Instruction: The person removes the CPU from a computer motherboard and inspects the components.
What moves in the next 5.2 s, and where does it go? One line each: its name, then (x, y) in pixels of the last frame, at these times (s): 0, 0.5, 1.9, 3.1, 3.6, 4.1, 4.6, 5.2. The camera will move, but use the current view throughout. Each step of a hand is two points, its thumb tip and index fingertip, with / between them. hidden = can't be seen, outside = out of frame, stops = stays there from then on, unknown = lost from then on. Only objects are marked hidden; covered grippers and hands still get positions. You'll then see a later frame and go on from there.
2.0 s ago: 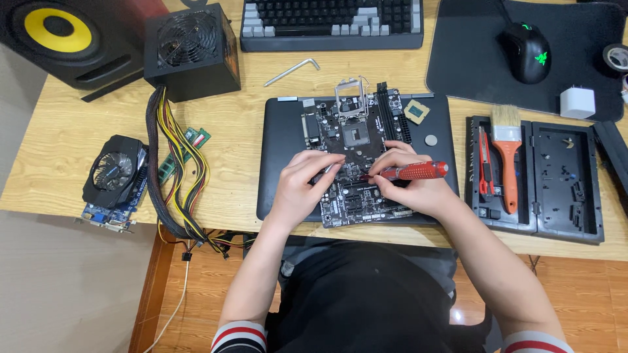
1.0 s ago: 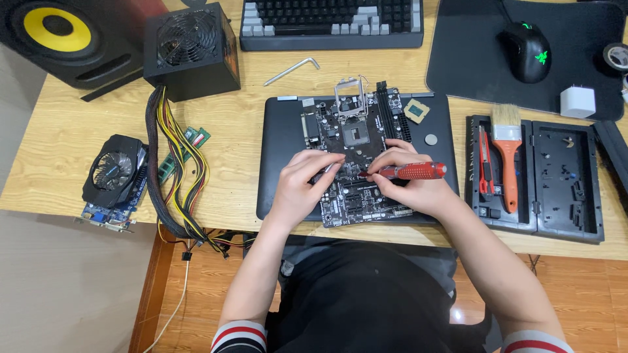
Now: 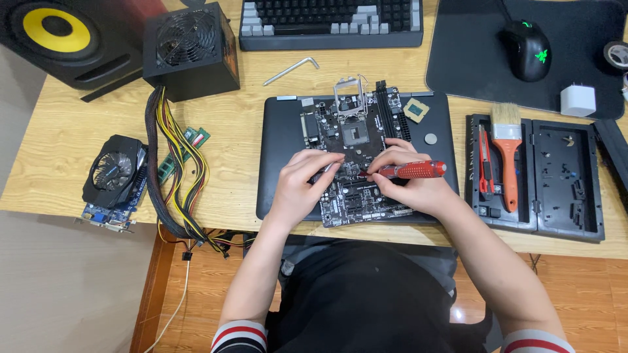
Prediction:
red-handled screwdriver: (407, 171) (409, 171) (408, 171) (427, 181) (421, 226) (439, 197) (446, 193) (459, 174)
left hand: (337, 169)/(340, 156) (337, 169)/(340, 157) (337, 169)/(341, 156) (338, 170)/(341, 158) (350, 179)/(355, 167) (364, 168)/(370, 156) (370, 166)/(375, 154) (364, 164)/(369, 151)
right hand: (374, 178)/(371, 173) (376, 180)/(375, 179) (373, 179)/(371, 172) (381, 180)/(379, 174) (405, 215)/(398, 204) (421, 179)/(416, 165) (412, 181)/(409, 165) (419, 158)/(419, 152)

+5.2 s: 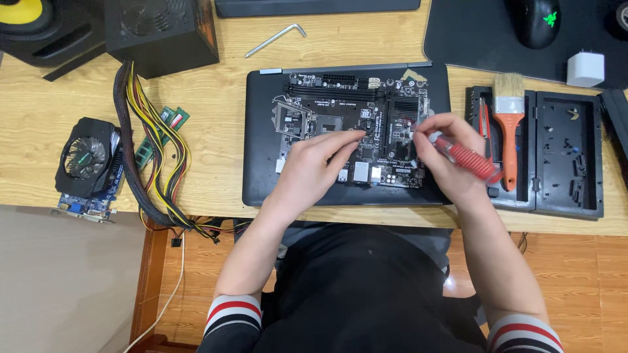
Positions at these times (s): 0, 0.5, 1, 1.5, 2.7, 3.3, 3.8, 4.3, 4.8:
red-handled screwdriver: (457, 154) (454, 144) (439, 167) (423, 175) (425, 177) (423, 175) (426, 177) (422, 179) (422, 181)
right hand: (415, 137)/(416, 130) (414, 139)/(409, 133) (401, 157)/(401, 153) (393, 165)/(397, 158) stops

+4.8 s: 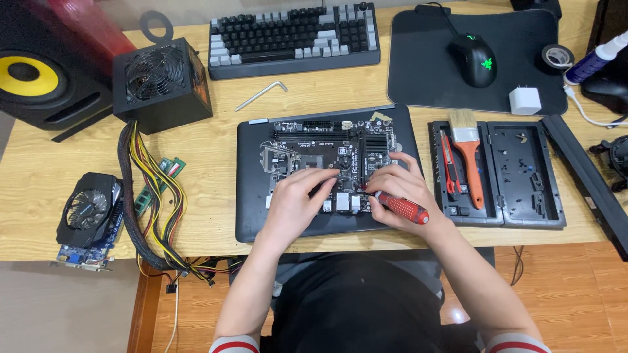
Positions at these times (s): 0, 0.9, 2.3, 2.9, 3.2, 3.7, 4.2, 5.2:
red-handled screwdriver: (395, 205) (398, 203) (399, 203) (401, 204) (402, 203) (405, 203) (403, 203) (380, 249)
left hand: (333, 182)/(335, 171) (333, 180)/(335, 170) (329, 183)/(332, 171) (328, 183)/(331, 171) (329, 183)/(331, 171) (329, 183)/(330, 172) (328, 184)/(331, 172) (313, 212)/(316, 202)
right hand: (368, 197)/(370, 190) (369, 195)/(371, 188) (369, 195)/(372, 188) (371, 197)/(373, 191) (371, 198)/(374, 192) (372, 196)/(375, 190) (372, 198)/(373, 192) (366, 231)/(363, 224)

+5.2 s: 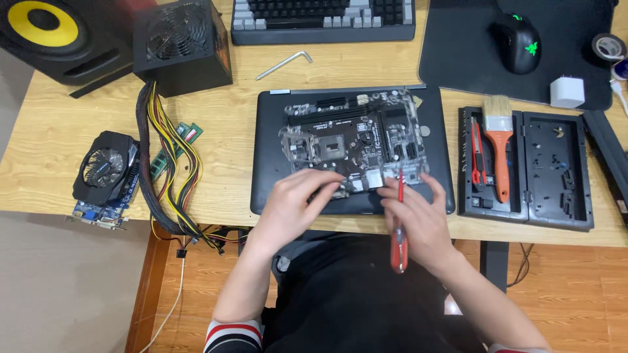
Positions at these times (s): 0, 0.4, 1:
red-handled screwdriver: (399, 230) (419, 180) (425, 183)
left hand: (335, 187)/(339, 178) (372, 228)/(387, 214) (324, 179)/(330, 176)
right hand: (385, 211)/(384, 204) (409, 170)/(408, 160) (408, 169)/(411, 156)

